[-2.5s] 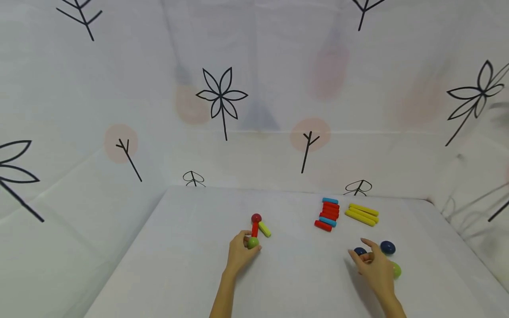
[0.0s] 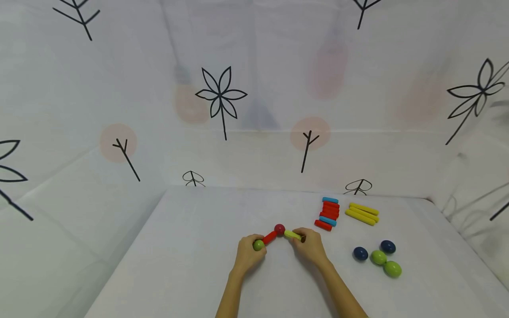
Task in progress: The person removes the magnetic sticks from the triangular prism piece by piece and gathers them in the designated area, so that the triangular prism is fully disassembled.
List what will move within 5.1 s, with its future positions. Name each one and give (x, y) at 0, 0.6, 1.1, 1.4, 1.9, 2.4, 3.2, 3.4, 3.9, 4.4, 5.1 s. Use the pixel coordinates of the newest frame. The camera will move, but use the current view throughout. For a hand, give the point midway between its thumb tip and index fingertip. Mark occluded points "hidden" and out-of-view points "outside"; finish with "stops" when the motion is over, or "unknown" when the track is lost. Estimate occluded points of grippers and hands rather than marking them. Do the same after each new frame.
lime green magnetic stick: (293, 235) (299, 235) (318, 233) (318, 231) stops
red ball: (279, 230) (278, 231) (278, 230) (279, 230) (279, 230) (284, 234) (291, 242) (296, 240) (324, 252) (345, 258) (346, 256)
red magnetic stick: (270, 238) (268, 238) (268, 237) (268, 237) (268, 237) (271, 240) (275, 246) stops
right hand: (299, 237) (308, 237) (329, 236) (330, 234) (333, 230) (297, 234) (293, 243) (298, 241) (329, 250) (351, 259) (353, 254)

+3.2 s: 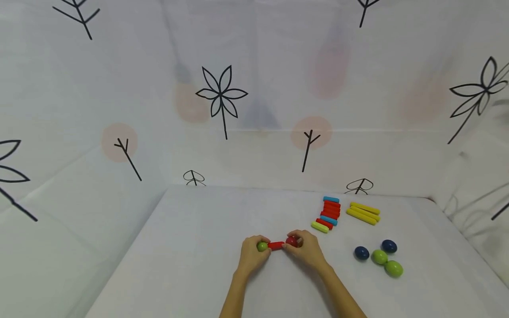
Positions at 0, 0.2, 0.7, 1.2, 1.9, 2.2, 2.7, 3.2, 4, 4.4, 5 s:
red ball: (292, 241) (297, 239) (325, 251) (346, 257) stops
green ball: (262, 246) (262, 247) (262, 247) (261, 246) (263, 247) (263, 247) (263, 247) (265, 250) (283, 256) (289, 252) (293, 248)
right hand: (293, 243) (299, 241) (330, 250) (352, 258) (354, 254) (339, 243) (295, 243) (292, 247) (285, 256) (295, 253) (296, 249)

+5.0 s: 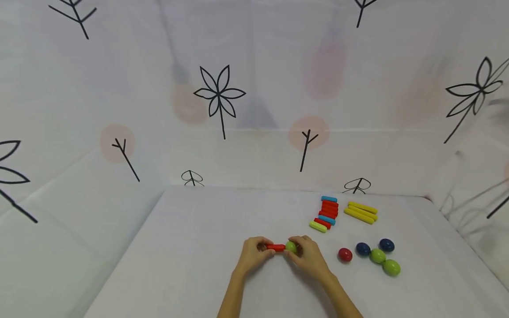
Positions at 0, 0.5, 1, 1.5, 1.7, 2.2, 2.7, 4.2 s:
red magnetic stick: (276, 247) (277, 246) (298, 238) (309, 238) (310, 236) (313, 234) stops
green ball: (291, 247) (317, 246) (358, 266) (364, 272) (364, 272) (363, 267) (362, 267) (360, 263)
left hand: (280, 250) (282, 249) (304, 240) (315, 238) (315, 235) stops
right hand: (294, 249) (322, 245) (363, 266) (371, 272) (370, 271) (371, 269) stops

